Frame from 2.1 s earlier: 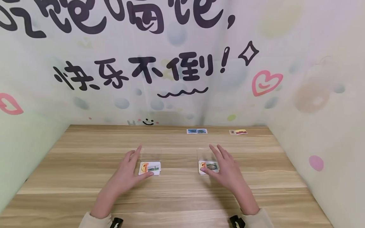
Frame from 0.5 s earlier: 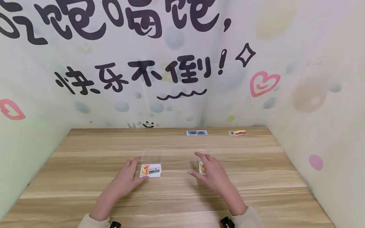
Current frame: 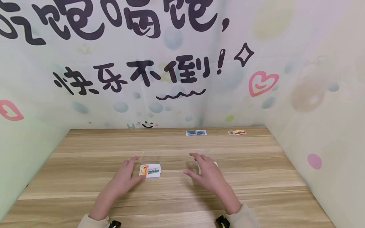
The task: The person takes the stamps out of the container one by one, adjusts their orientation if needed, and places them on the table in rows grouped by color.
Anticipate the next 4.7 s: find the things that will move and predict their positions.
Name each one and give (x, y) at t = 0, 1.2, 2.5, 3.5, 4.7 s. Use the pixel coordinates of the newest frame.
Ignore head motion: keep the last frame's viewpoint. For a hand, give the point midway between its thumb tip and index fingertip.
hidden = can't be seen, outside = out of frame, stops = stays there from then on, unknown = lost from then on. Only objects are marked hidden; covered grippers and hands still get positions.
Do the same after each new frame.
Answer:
right hand: (187, 162) (177, 161) (166, 163) (161, 165) (158, 167)

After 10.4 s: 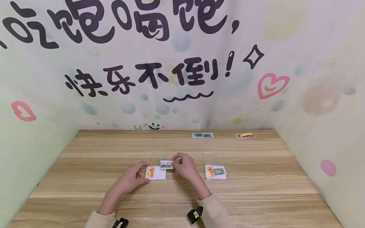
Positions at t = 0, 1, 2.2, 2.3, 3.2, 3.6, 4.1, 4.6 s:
white stamp with green landscape picture: (167, 165) (170, 162) (174, 160) (174, 160) (176, 156) (177, 155) (178, 154) (180, 153)
right hand: (171, 163) (175, 160) (178, 158) (178, 157) (180, 154) (181, 153) (182, 152) (184, 151)

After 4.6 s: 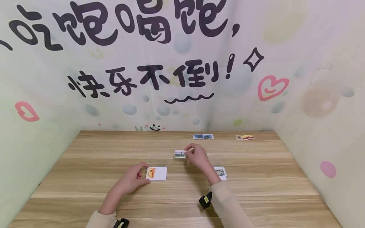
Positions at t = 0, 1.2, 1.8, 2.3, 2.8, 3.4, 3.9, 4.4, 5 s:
white stamp with green landscape picture: (180, 154) (183, 151) (184, 150) (186, 148) (186, 148) (188, 147) (189, 145) (190, 144) (191, 143)
right hand: (185, 152) (187, 149) (188, 149) (190, 147) (191, 147) (193, 145) (193, 144) (195, 143) (195, 142)

